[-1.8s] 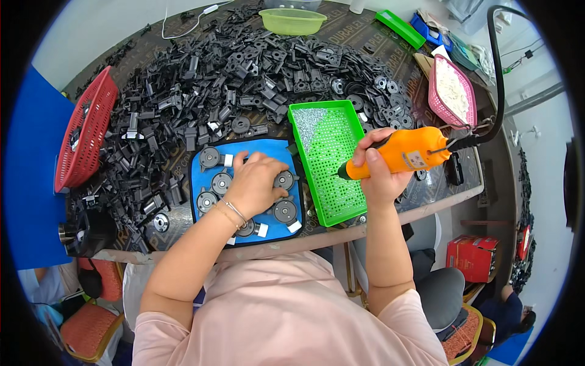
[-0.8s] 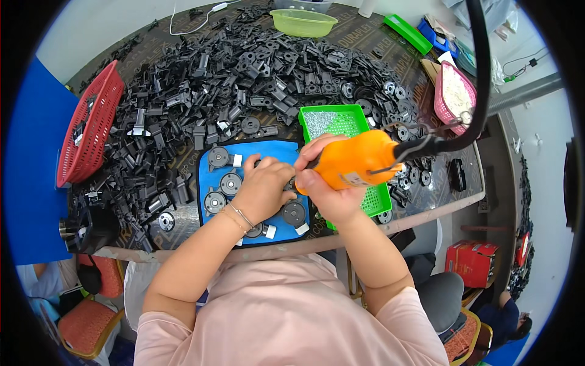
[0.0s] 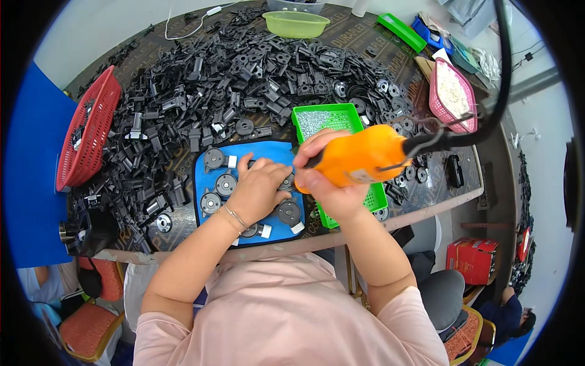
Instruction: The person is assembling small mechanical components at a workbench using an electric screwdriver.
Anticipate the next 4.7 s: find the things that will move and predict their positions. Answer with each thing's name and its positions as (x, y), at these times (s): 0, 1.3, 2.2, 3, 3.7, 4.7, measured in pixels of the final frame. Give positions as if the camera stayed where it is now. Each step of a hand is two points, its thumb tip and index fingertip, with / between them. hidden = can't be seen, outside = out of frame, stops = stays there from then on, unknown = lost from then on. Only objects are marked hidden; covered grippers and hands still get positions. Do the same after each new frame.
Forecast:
orange electric screwdriver: (356, 159) (402, 149) (295, 116) (404, 136) (407, 137) (328, 140)
round black assembly with white tab: hidden (253, 171) (258, 171) (272, 184) stops
right hand: (302, 172)/(314, 147) (372, 146)/(384, 132) (253, 129)/(262, 111) (377, 130)/(391, 115) (376, 130)/(389, 115) (281, 154)/(292, 128)

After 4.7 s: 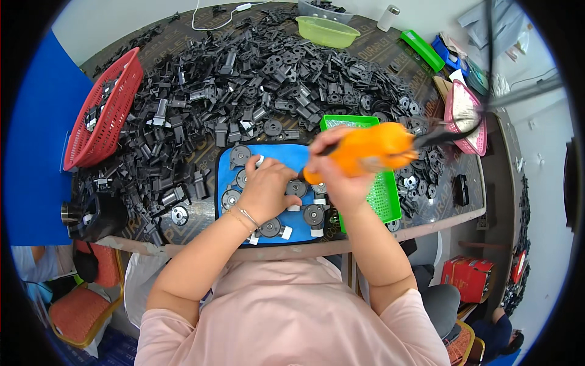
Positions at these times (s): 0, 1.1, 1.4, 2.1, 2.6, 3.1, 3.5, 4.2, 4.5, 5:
orange electric screwdriver: (366, 152) (420, 148) (394, 170) (355, 172) (422, 166) (431, 164) (427, 161) (424, 157) (424, 155) (387, 166)
round black assembly with white tab: (245, 179) (245, 179) (245, 179) (245, 179) (245, 179) (245, 175) (263, 183) (280, 187) stops
left hand: (296, 201)/(294, 179) (294, 202)/(293, 179) (295, 203)/(295, 178) (297, 202)/(296, 177) (301, 210)/(300, 180) (255, 188)/(239, 169) (268, 199)/(257, 175) (284, 206)/(276, 177) stops
right hand: (319, 160)/(334, 137) (394, 140)/(409, 128) (355, 169)/(366, 148) (302, 181)/(312, 165) (395, 165)/(405, 142) (410, 155)/(422, 143) (400, 150)/(413, 140) (399, 146)/(411, 137) (400, 143)/(412, 135) (342, 165)/(354, 142)

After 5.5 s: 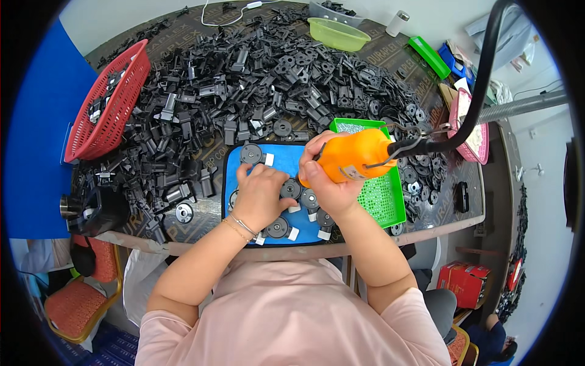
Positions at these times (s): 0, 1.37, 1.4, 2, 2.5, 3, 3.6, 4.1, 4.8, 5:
orange electric screwdriver: (351, 156) (435, 159) (438, 162) (338, 160) (398, 168) (428, 164) (433, 162) (360, 178) (415, 178) (436, 174)
round black assembly with white tab: (291, 189) hidden hidden (287, 190) (288, 190) (288, 189) (289, 188) (289, 189) (290, 188) (297, 164)
right hand: (301, 163)/(316, 146) (412, 147)/(423, 137) (411, 149)/(423, 138) (286, 169)/(298, 150) (343, 171)/(358, 142) (404, 154)/(418, 143) (408, 152)/(422, 142) (307, 184)/(321, 164) (388, 184)/(392, 153) (431, 173)/(436, 149)

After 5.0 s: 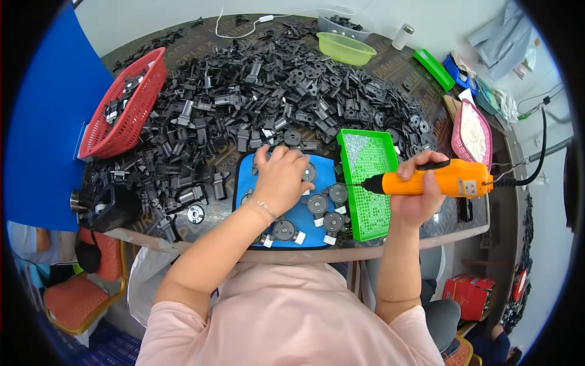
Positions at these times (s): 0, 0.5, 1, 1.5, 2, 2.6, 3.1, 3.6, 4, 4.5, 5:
orange electric screwdriver: (434, 179) (441, 185) (433, 175) (431, 175) (432, 186) (349, 179) (433, 172) (429, 164) (427, 160) (368, 181) (341, 177)
round black assembly with white tab: (260, 162) (262, 161) (289, 197) (291, 199) stops
left hand: (308, 190)/(305, 164) (282, 174)/(257, 136) (290, 219)/(297, 175) (291, 225)/(303, 180) (296, 220)/(292, 183) (294, 216)/(291, 193) stops
right hand: (429, 178)/(434, 156) (425, 176)/(438, 160) (410, 165)/(424, 154) (409, 162)/(421, 154) (412, 180)/(419, 161) (302, 183)/(314, 165) (405, 168)/(416, 145) (407, 153)/(418, 143) (406, 151)/(417, 141) (317, 183)/(332, 161) (294, 184)/(304, 164)

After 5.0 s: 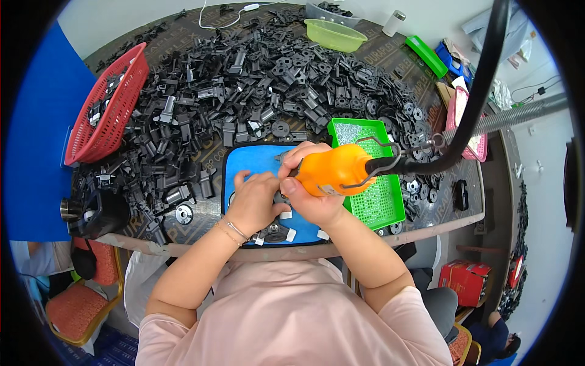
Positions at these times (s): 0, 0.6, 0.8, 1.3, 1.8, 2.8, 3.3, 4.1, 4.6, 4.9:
orange electric screwdriver: (333, 171) (433, 170) (429, 169) (427, 169) (373, 193) (434, 180) (432, 189) (428, 188) stops
round black assembly with white tab: (275, 234) (275, 234) (275, 234) (275, 234) (275, 234) (275, 234) (274, 229) (283, 222) (272, 228) (272, 226)
left hand: (285, 207)/(282, 189) (281, 210)/(278, 186) (281, 211)/(278, 187) (281, 211)/(279, 185) (282, 210)/(282, 184) (280, 213)/(279, 190) (271, 222)/(269, 219) (289, 236)/(278, 212) (276, 242)/(265, 220) (277, 242)/(265, 220)
right hand: (282, 180)/(292, 158) (415, 160)/(426, 149) (407, 159)/(420, 149) (405, 161)/(417, 150) (318, 197)/(332, 173) (422, 180)/(425, 152) (420, 187)/(426, 164) (416, 187)/(425, 163) unknown

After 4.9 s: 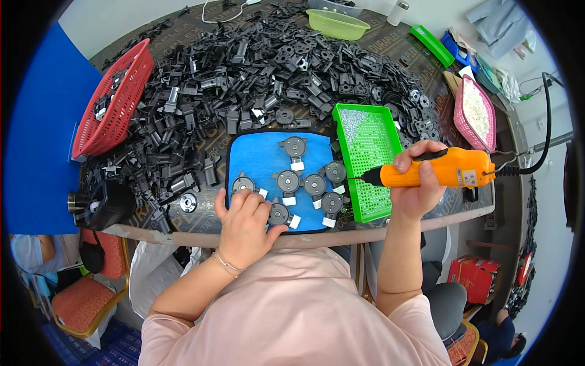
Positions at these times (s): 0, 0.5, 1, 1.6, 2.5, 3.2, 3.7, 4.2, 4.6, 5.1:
orange electric screwdriver: (435, 169) (445, 172) (438, 172) (430, 191) (434, 180) (436, 161) (448, 170) (363, 196) (354, 193) (442, 186)
round black assembly with white tab: (277, 214) (297, 210) stops
left hand: (282, 230)/(270, 208) (295, 224)/(296, 198) stops
right hand: (424, 166)/(431, 143) (423, 164)/(436, 148) (414, 164)/(427, 149) (402, 196)/(410, 166) (393, 182)/(404, 151) (408, 154)/(423, 138) (425, 162)/(435, 146) (300, 205)/(313, 182) (299, 203)/(310, 184) (417, 183)/(427, 165)

